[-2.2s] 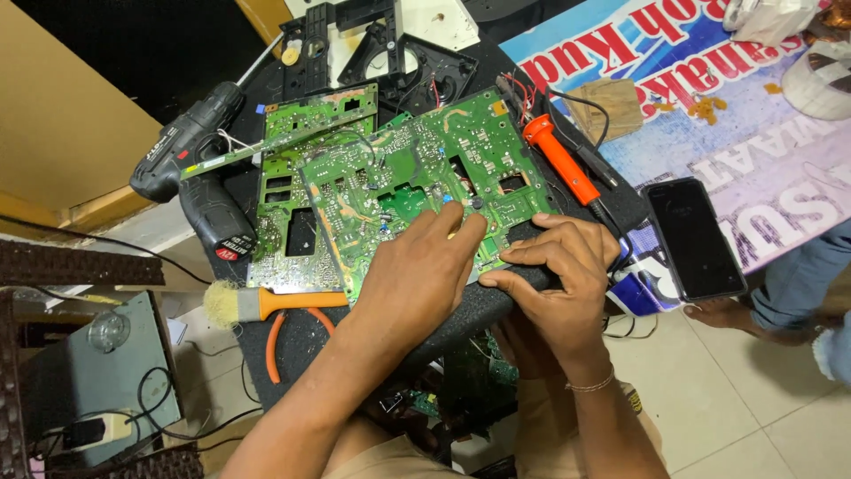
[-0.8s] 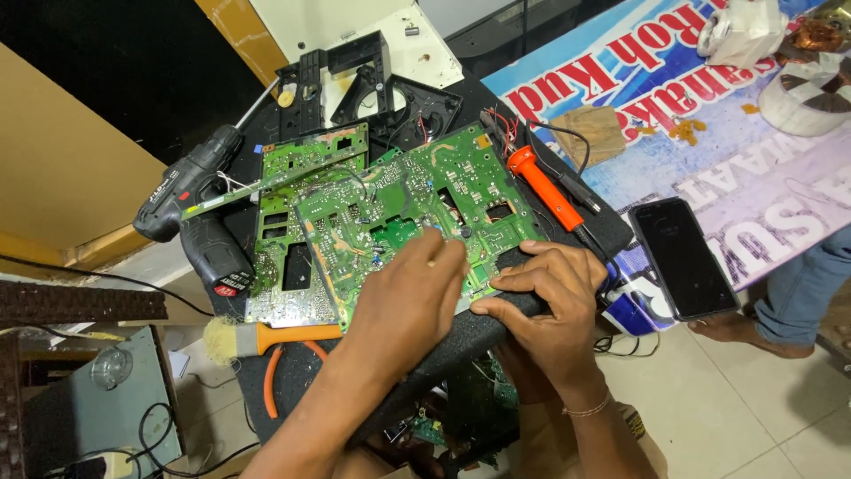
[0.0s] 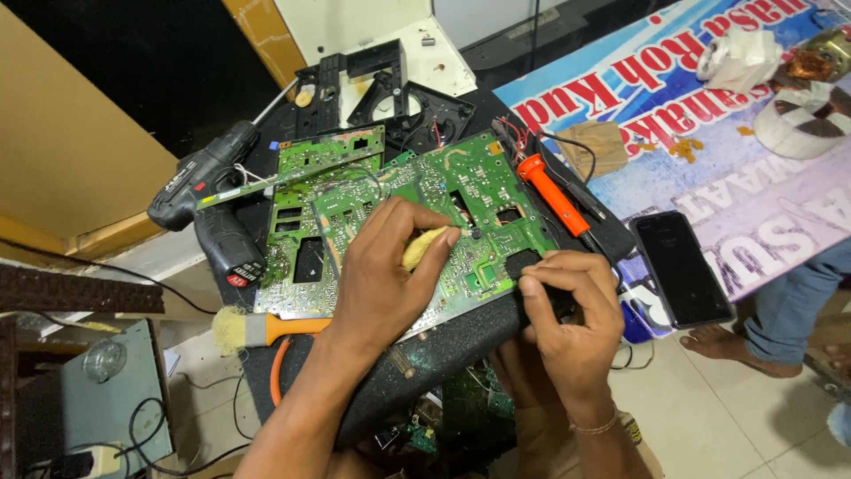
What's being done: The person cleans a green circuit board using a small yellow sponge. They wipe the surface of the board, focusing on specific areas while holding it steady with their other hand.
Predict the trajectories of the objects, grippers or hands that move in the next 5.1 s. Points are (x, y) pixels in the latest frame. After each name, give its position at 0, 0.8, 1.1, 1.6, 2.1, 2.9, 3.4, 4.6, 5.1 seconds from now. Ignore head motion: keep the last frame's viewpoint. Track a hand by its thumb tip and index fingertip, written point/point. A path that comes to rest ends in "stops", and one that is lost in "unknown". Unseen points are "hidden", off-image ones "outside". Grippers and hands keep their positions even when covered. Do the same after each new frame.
small yellow sponge: (423, 247) (538, 272) (516, 266) (485, 261) stops
left hand: (453, 233)/(442, 233) (443, 227)/(441, 220) (388, 191)/(376, 175) (392, 206)/(357, 173) (394, 206)/(361, 178) stops
right hand: (528, 275)/(528, 273) (547, 285)/(519, 252) (524, 267)/(509, 255) (491, 263)/(481, 252) (500, 263)/(482, 254) (494, 260)/(486, 258) stops

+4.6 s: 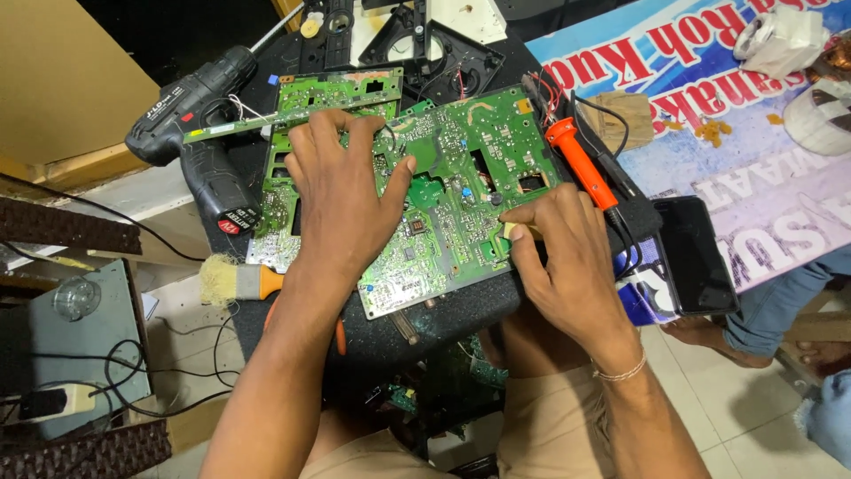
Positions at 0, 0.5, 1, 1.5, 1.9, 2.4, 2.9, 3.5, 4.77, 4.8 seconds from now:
left hand: (410, 159)/(378, 127) (410, 160)/(380, 128) (409, 161)/(379, 128) (409, 160)/(379, 127) (410, 160)/(380, 128) (409, 161)/(380, 129) (411, 162)/(381, 129) (409, 160)/(379, 130) (376, 151)/(349, 118) (376, 151)/(350, 118)

